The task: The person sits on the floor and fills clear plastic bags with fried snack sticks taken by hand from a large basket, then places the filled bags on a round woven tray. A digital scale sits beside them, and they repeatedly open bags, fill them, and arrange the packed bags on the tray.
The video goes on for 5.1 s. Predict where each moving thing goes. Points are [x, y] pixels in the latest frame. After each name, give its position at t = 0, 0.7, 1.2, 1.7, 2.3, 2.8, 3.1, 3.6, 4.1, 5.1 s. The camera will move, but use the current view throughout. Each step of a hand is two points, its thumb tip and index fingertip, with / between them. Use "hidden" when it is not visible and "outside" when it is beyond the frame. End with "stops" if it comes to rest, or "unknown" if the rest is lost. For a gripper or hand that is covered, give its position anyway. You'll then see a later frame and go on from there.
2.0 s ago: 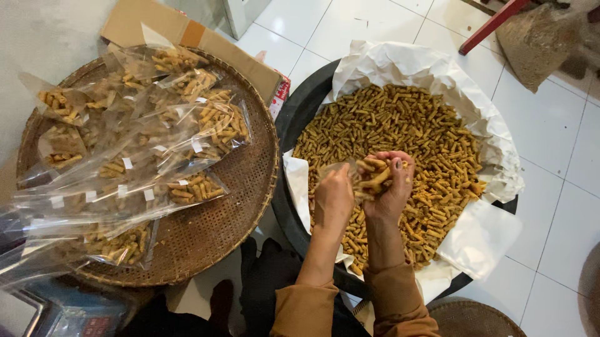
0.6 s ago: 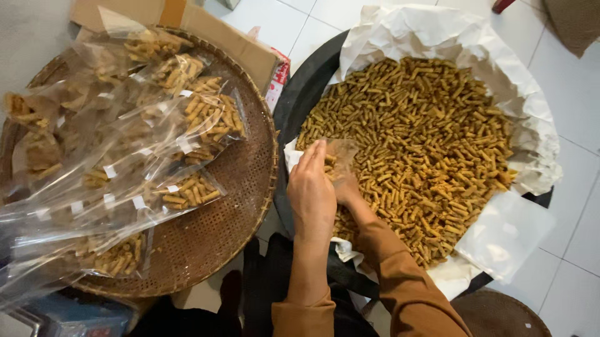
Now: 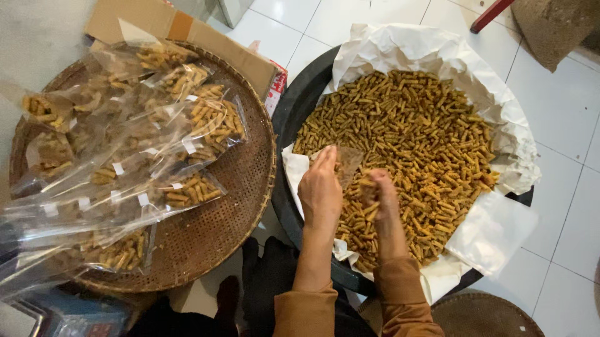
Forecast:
clear plastic snack bag: [345, 166] [352, 163] [333, 153] [318, 147] [337, 157] [372, 171] [375, 168] [368, 169] [370, 181] [351, 171]
handful of fried snack sticks: [368, 190] [373, 150] hidden hidden hidden hidden hidden hidden hidden hidden
handful of fried snack sticks: hidden hidden hidden hidden [341, 192] [421, 162] [387, 165] hidden hidden hidden
left hand: [330, 172]/[331, 145] [345, 170]/[349, 146] [321, 165]/[318, 139] [306, 161]/[300, 134] [322, 165]/[322, 139] [355, 175]/[361, 149] [356, 173]/[364, 149] [356, 174]/[359, 148] [365, 180]/[366, 156] [334, 170]/[338, 161]
right hand: [372, 174]/[370, 175] [402, 157]/[384, 151] [404, 118]/[405, 117] [301, 171]/[321, 143] [337, 196]/[338, 181] [450, 152]/[428, 145] [427, 157]/[407, 148] [414, 183]/[413, 180] [370, 197]/[379, 190] [383, 190]/[385, 164]

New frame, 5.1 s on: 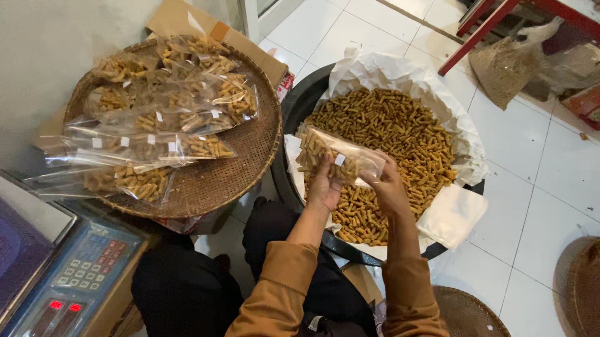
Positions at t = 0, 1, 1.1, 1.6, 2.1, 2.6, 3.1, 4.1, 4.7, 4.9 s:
clear plastic snack bag: [339, 158] [314, 151] [317, 152] [333, 153] [324, 151] [334, 154] [288, 137] [161, 179] [141, 183] [141, 183]
left hand: [325, 155]/[329, 152] [297, 146]/[308, 145] [298, 147]/[310, 146] [314, 149]/[324, 147] [313, 150]/[320, 145] [310, 151]/[331, 150] [301, 175]/[330, 179] [156, 207]/[160, 198] [129, 211]/[130, 208] [139, 201]/[141, 198]
right hand: [364, 173]/[367, 154] [370, 164]/[372, 155] [376, 163]/[379, 151] [348, 162]/[356, 145] [376, 164]/[377, 156] [356, 146]/[352, 140] [297, 119]/[297, 116] [156, 152]/[158, 151] [392, 173]/[400, 165] [455, 212]/[485, 212]

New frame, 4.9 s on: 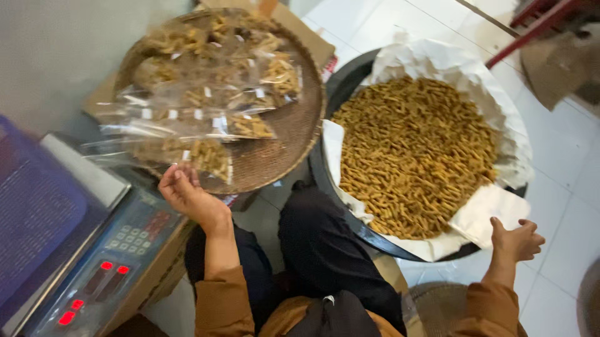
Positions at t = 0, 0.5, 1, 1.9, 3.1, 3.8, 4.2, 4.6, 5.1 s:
clear plastic snack bag: hidden hidden hidden [496, 188] [387, 174] [389, 193] [381, 184] [371, 133] [365, 132]
left hand: [180, 174]/[182, 172] [360, 159]/[359, 156] [382, 172]/[380, 171] [379, 173]/[378, 171] [388, 178]/[371, 175] [384, 185]/[385, 183] [395, 189]/[397, 189] [361, 144]/[366, 136] [358, 138]/[364, 124]
right hand: [487, 213]/[520, 216] [476, 217]/[510, 226] [481, 220]/[516, 225] [500, 202]/[508, 203] [406, 187]/[402, 174] [379, 219]/[376, 202] [387, 218]/[381, 203] [382, 166]/[378, 146] [362, 159]/[381, 149]

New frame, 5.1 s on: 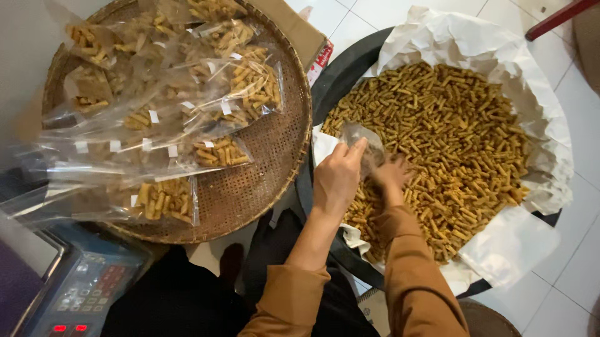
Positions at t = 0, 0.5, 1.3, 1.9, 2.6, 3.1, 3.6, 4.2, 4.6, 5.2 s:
clear plastic snack bag: [364, 147] [373, 145] [377, 155] [384, 159] [357, 146] [325, 134] [346, 145] [390, 162] [390, 160] [367, 151]
handful of fried snack sticks: hidden hidden [423, 163] [395, 157] hidden hidden hidden hidden hidden hidden
handful of fried snack sticks: hidden hidden hidden hidden hidden hidden [369, 175] [441, 153] [415, 157] hidden
left hand: [355, 153]/[364, 137] [365, 154]/[373, 137] [369, 156]/[367, 155] [373, 155]/[375, 146] [334, 145]/[339, 135] [308, 138]/[310, 110] [331, 151]/[338, 123] [373, 171]/[386, 143] [373, 170]/[381, 142] [350, 155]/[357, 127]
right hand: [364, 156]/[388, 143] [340, 178]/[343, 161] [444, 161]/[433, 149] [432, 161]/[409, 156] [375, 130]/[391, 123] [324, 181]/[327, 161] [359, 167]/[362, 162] [434, 154]/[449, 142] [424, 167]/[424, 163] [434, 202]/[431, 202]

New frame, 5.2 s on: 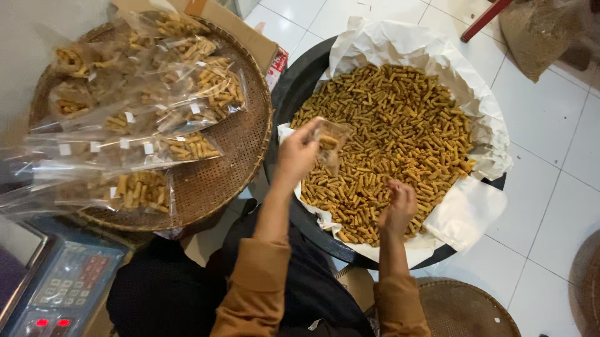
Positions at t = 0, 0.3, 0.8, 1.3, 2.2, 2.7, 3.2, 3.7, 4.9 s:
clear plastic snack bag: [330, 142] [228, 143] [176, 163] [178, 171] [176, 177] stops
clear plastic snack bag: hidden hidden hidden hidden [388, 184] [370, 200] [372, 203] [368, 192] [341, 149]
left hand: [312, 145]/[317, 120] [199, 145]/[202, 114] [136, 161]/[149, 140] [130, 171]/[132, 155] [347, 161]/[341, 148] [348, 187]/[351, 183] [362, 191]/[349, 189] [364, 198]/[352, 193] [336, 154]/[337, 149]
right hand: [401, 187]/[398, 186] [445, 208]/[444, 209] [458, 209]/[486, 210] [467, 210]/[498, 221] [419, 197]/[416, 198] [398, 204]/[396, 205] [396, 196]/[397, 191] [366, 203]/[367, 193] [362, 168]/[357, 151]

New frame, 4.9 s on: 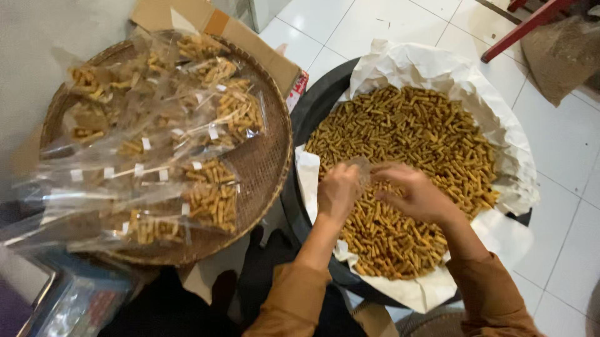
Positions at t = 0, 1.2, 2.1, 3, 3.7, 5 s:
clear plastic snack bag: [358, 172] [361, 161] [372, 164] [378, 161] [377, 161] [364, 150]
left hand: [352, 178]/[353, 172] [346, 165]/[349, 149] [356, 164]/[362, 152] [364, 163]/[369, 150] [363, 164]/[370, 149] [344, 159]/[355, 135]
right hand: [381, 196]/[377, 178] [374, 180]/[390, 166] [438, 198]/[456, 192] [408, 188]/[419, 176] [336, 247]/[333, 221] [326, 210]/[330, 193]

